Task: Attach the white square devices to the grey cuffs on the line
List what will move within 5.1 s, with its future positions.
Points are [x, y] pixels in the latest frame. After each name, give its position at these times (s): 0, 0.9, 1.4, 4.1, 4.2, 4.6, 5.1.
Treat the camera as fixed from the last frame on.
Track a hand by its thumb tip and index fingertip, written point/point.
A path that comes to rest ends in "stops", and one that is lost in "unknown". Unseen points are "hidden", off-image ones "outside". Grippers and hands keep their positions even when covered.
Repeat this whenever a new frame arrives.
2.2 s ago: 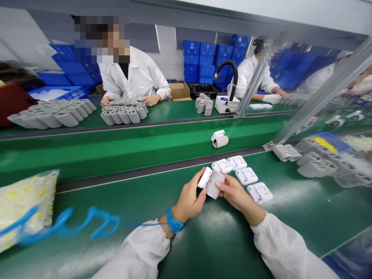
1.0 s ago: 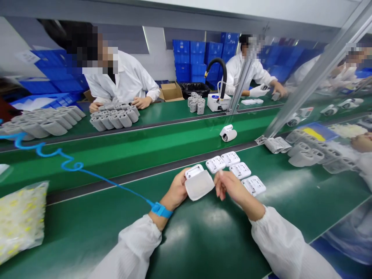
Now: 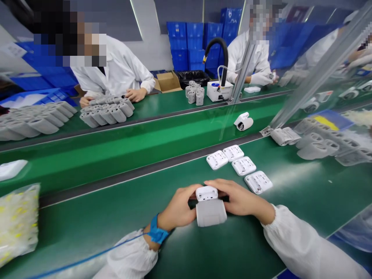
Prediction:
white square device: [206, 193] [200, 185] [200, 198] [134, 130] stops
grey cuff: [211, 212] [203, 198] [204, 218] [141, 140] stops
white square device: [12, 169] [12, 169] [12, 169] hidden hidden [159, 177] [165, 183]
grey cuff: hidden hidden hidden [301, 162] [280, 166] [192, 186] [195, 182]
right hand: [219, 203]/[203, 185] [220, 200]/[205, 185] [217, 197]/[205, 182] [287, 159]/[297, 152] [269, 164]/[274, 153] [189, 191]/[190, 171] [195, 186]/[195, 171]

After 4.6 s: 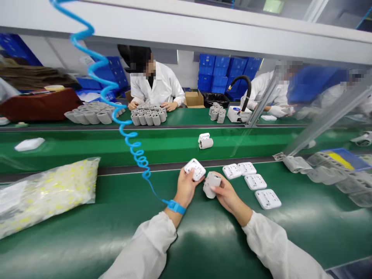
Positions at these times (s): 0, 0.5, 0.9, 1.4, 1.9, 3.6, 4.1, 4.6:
white square device: [195, 169] [201, 172] [204, 174] [211, 179] [208, 177] [217, 181] [216, 182] [203, 146]
grey cuff: [212, 185] [214, 184] [216, 185] [219, 190] [214, 191] [219, 198] [220, 197] [205, 155]
left hand: [192, 167]/[191, 165] [205, 178]/[203, 172] [206, 183]/[205, 172] [209, 195]/[214, 176] [211, 192]/[211, 178] [215, 196]/[219, 183] unknown
right hand: [210, 187]/[211, 173] [215, 185]/[213, 175] [215, 184]/[214, 176] [214, 182]/[215, 182] [219, 180]/[211, 183] [223, 195]/[218, 177] [224, 195]/[218, 177] [247, 194]/[248, 184]

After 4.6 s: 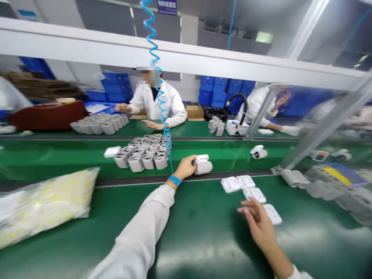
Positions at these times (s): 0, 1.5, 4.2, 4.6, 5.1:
white square device: [202, 159] [259, 150] stops
grey cuff: [203, 167] [262, 156] stops
white square device: [112, 152] [112, 152] [174, 155] [206, 188] [211, 185]
bunch of grey cuffs: [135, 153] [162, 146] [347, 221] [335, 218] [335, 218]
grey cuff: hidden hidden [318, 215] [232, 198] [221, 197]
left hand: [196, 167]/[200, 160] [167, 144]/[160, 145] [178, 154]/[175, 149] [205, 188]/[198, 181] [212, 192]/[208, 181]
right hand: [247, 210]/[247, 199] [259, 230]/[258, 228] [342, 193]/[351, 197] [236, 200]/[230, 187] [224, 201]/[224, 187]

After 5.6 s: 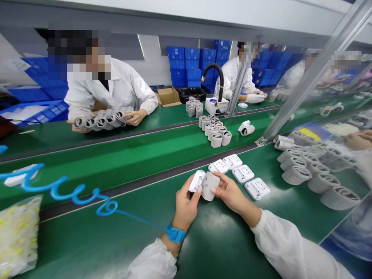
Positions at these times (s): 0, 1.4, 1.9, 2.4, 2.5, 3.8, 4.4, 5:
white square device: [197, 181] [205, 186] [213, 187] [215, 191] [212, 191] [215, 193] [173, 142] [172, 140]
grey cuff: [210, 186] [214, 197] [210, 205] [217, 209] [217, 209] [219, 209] [177, 151] [177, 147]
white square device: [20, 175] [20, 175] [20, 175] [20, 175] [20, 175] [20, 175] [20, 175] [111, 149]
left hand: [200, 188]/[198, 174] [203, 201]/[206, 179] [206, 199]/[205, 184] [213, 208]/[209, 188] [215, 208]/[210, 189] [214, 208]/[215, 191] [169, 150]/[170, 142] [141, 142]/[130, 146]
right hand: [211, 190]/[210, 174] [207, 192]/[215, 189] [218, 191]/[215, 179] [219, 203]/[210, 184] [219, 202]/[209, 183] [221, 203]/[212, 183] [286, 173]/[309, 173] unknown

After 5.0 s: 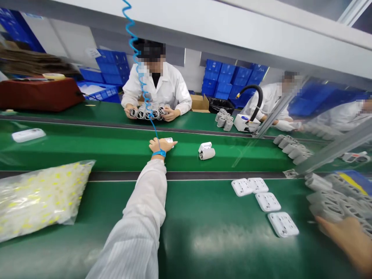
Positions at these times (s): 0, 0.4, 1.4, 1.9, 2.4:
white square device: [167, 141] [170, 142] [234, 199] [239, 202] [236, 198]
left hand: [174, 139]/[164, 140] [179, 142]/[171, 137] [218, 203]/[216, 186] [220, 215]/[226, 190] [223, 211]/[218, 191]

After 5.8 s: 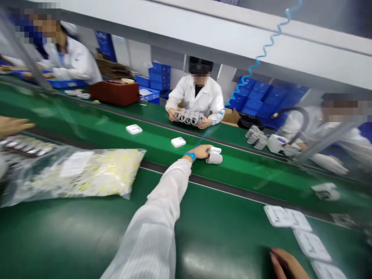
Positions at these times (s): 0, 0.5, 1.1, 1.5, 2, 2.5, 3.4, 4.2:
white square device: [215, 150] [269, 168] stops
grey cuff: [214, 158] [263, 173] stops
white square device: [178, 142] [212, 163] [257, 191] [289, 220] [274, 221] [272, 220] [282, 209] [286, 225]
grey cuff: hidden hidden outside outside outside [366, 271] [273, 223] [273, 238]

